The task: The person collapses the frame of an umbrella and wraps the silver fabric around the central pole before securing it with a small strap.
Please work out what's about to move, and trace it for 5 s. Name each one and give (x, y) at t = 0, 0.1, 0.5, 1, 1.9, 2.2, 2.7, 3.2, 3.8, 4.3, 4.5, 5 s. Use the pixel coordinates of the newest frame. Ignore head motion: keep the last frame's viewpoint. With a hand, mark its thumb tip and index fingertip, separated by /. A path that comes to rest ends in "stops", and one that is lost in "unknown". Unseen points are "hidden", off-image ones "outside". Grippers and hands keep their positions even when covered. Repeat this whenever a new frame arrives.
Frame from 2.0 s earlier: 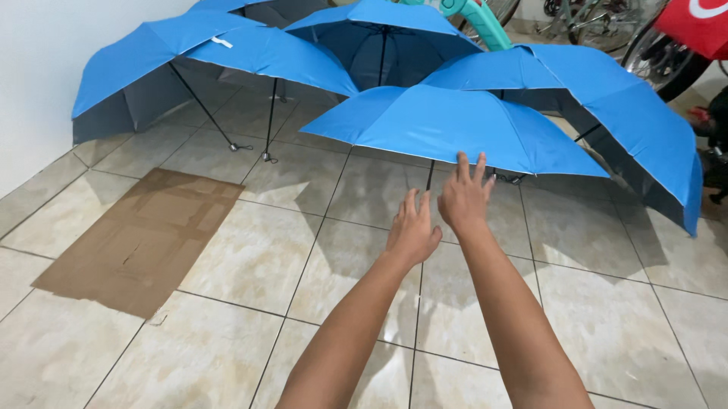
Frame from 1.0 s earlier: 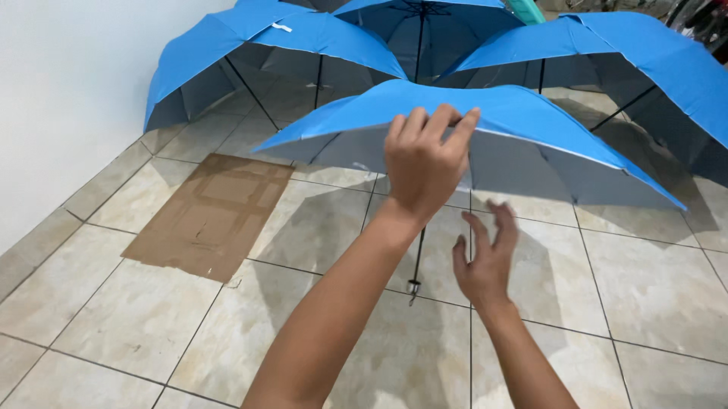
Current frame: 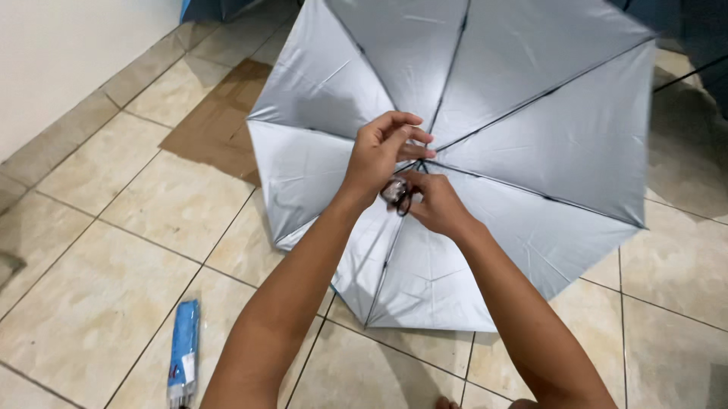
blue umbrella with silver lining: (438, 159) (402, 172) (363, 230) (344, 254) (351, 250) (346, 246) (367, 245) (384, 246) (369, 256) (349, 260) (345, 262) (324, 265)
left hand: (406, 131)/(419, 120) (382, 142)/(392, 141) (363, 249)/(358, 230) (356, 282)/(359, 264) (331, 291)/(335, 286) (342, 277)/(341, 273) (348, 297)/(342, 278) (315, 280)/(318, 265) (339, 251)/(339, 236) (348, 244)/(348, 236) (349, 243)/(348, 236) (342, 247)/(338, 252)
right hand: (390, 203)/(391, 190) (401, 189)/(406, 186) (402, 143)/(404, 157) (373, 180)/(375, 189) (365, 251)/(361, 245) (357, 239)/(359, 231) (386, 216)/(391, 212) (409, 209)/(419, 203) (401, 206)/(408, 199) (371, 215)/(375, 204) (359, 223)/(361, 211) (346, 234)/(340, 235)

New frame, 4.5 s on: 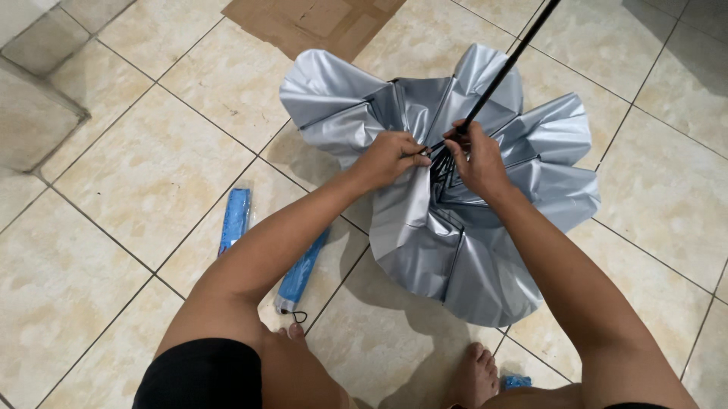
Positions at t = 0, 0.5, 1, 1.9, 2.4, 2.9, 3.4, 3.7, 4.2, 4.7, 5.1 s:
blue umbrella with silver lining: (446, 180) (422, 178) (422, 187) (450, 178) (447, 176) (452, 178) (444, 177) (441, 167) (442, 170) (452, 170) (449, 170)
left hand: (431, 162)/(431, 154) (419, 166)/(412, 171) (404, 212)/(400, 191) (387, 188)/(386, 188) (389, 178)/(394, 178) (406, 191)/(384, 198) (399, 212)/(409, 184) (419, 230)/(438, 184) (421, 194)/(429, 175) (384, 177)/(383, 176) (400, 158)/(391, 153)
right hand: (448, 141)/(455, 127) (432, 151)/(424, 150) (429, 171)/(431, 168) (455, 161)/(472, 158) (453, 163)/(469, 163) (468, 158)/(478, 157) (440, 168)/(452, 172) (422, 175)/(437, 174) (433, 169)/(440, 167) (459, 159)/(463, 156) (452, 163)/(456, 160)

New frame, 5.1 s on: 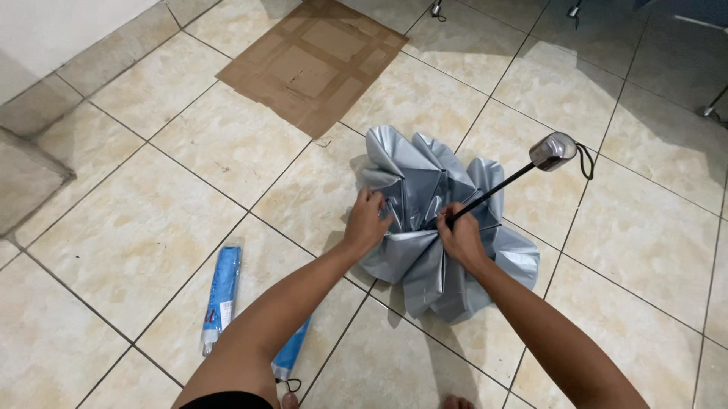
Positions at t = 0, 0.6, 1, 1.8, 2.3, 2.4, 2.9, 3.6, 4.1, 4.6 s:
blue umbrella with silver lining: (438, 225) (448, 223) (456, 220) (453, 218) (454, 218) (456, 219) (450, 220) stops
left hand: (390, 214)/(381, 211) (420, 249)/(440, 215) (418, 233)/(415, 233) (426, 242)/(437, 228) (379, 212)/(382, 212) (385, 224)/(381, 214) (420, 241)/(421, 219) (427, 270)/(447, 243) (411, 238)/(421, 222) (385, 218)/(391, 216)
right hand: (440, 217)/(443, 214) (440, 215)/(446, 218) (456, 208)/(459, 209) (451, 211)/(457, 215) (463, 217)/(469, 221) (464, 216)/(471, 220) (446, 221)/(452, 221) (446, 217)/(448, 217) (438, 228)/(442, 223) (454, 222)/(456, 220)

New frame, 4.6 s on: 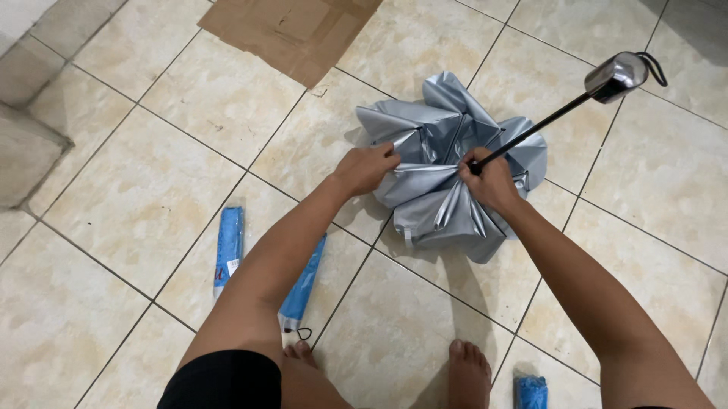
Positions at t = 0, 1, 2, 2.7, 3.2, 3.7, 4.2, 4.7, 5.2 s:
blue umbrella with silver lining: (455, 168) (450, 168) (436, 169) (446, 168) (447, 170) (435, 168) (433, 166) (430, 175) (429, 177)
left hand: (384, 167)/(391, 165) (428, 211)/(443, 160) (393, 178)/(391, 172) (385, 164)/(394, 162) (379, 164)/(391, 164) (391, 169)/(390, 161) (438, 201)/(441, 165) (417, 178)/(436, 164) (389, 183)/(381, 174)
right hand: (459, 167)/(462, 164) (448, 171)/(450, 166) (439, 178)/(446, 179) (448, 174)/(454, 175) (453, 167)/(459, 167) (449, 173)/(457, 170) (439, 174)/(447, 167) (431, 184)/(437, 181) (443, 176)/(451, 174)

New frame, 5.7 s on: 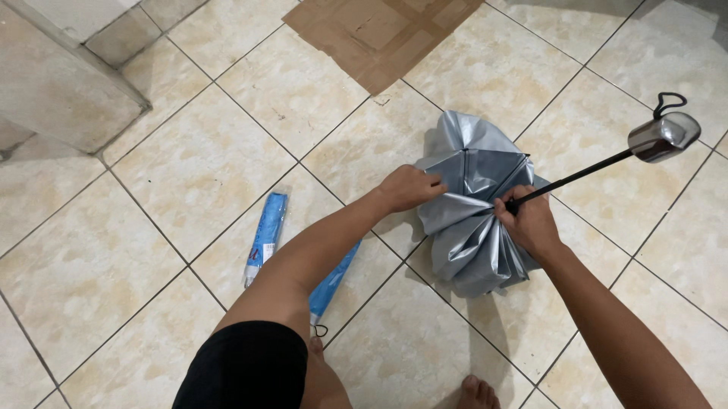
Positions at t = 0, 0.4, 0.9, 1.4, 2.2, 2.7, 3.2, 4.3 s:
blue umbrella with silver lining: (483, 204) (490, 204) (489, 205) (482, 208) (486, 212) (489, 212) (480, 219) (484, 219)
left hand: (429, 190)/(438, 189) (425, 186)/(439, 183) (434, 199)/(433, 198) (447, 199)/(454, 172) (457, 239)/(485, 202) (471, 248)/(481, 221) (450, 202)/(467, 189) (443, 193)/(455, 176)
right hand: (494, 202)/(505, 204) (494, 202)/(508, 205) (499, 200)/(510, 200) (489, 204)/(497, 200) (489, 198)/(497, 196) (494, 196)/(499, 194) (483, 202)/(489, 202) (485, 211)/(491, 205)

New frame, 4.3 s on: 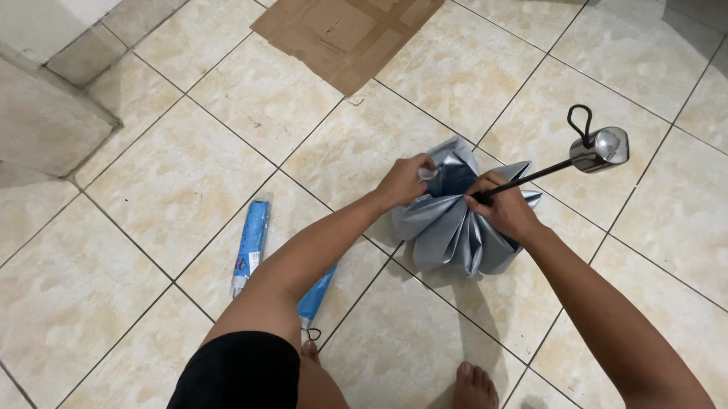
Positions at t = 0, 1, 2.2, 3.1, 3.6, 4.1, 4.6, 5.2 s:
blue umbrella with silver lining: (464, 208) (480, 217) (487, 215) (477, 220) (463, 229) (458, 228) (451, 203) (439, 200)
left hand: (422, 187)/(432, 169) (457, 251)/(471, 211) (430, 197)/(435, 193) (451, 211)/(454, 205) (448, 237)/(451, 210) (448, 226)/(442, 208) (450, 202)/(439, 163) (439, 194)/(440, 171)
right hand: (464, 200)/(469, 194) (457, 194)/(474, 187) (479, 195)/(493, 194) (472, 203)/(483, 199) (441, 220)/(449, 217) (433, 201)/(443, 195) (440, 161)/(453, 157) (446, 182)/(447, 156)

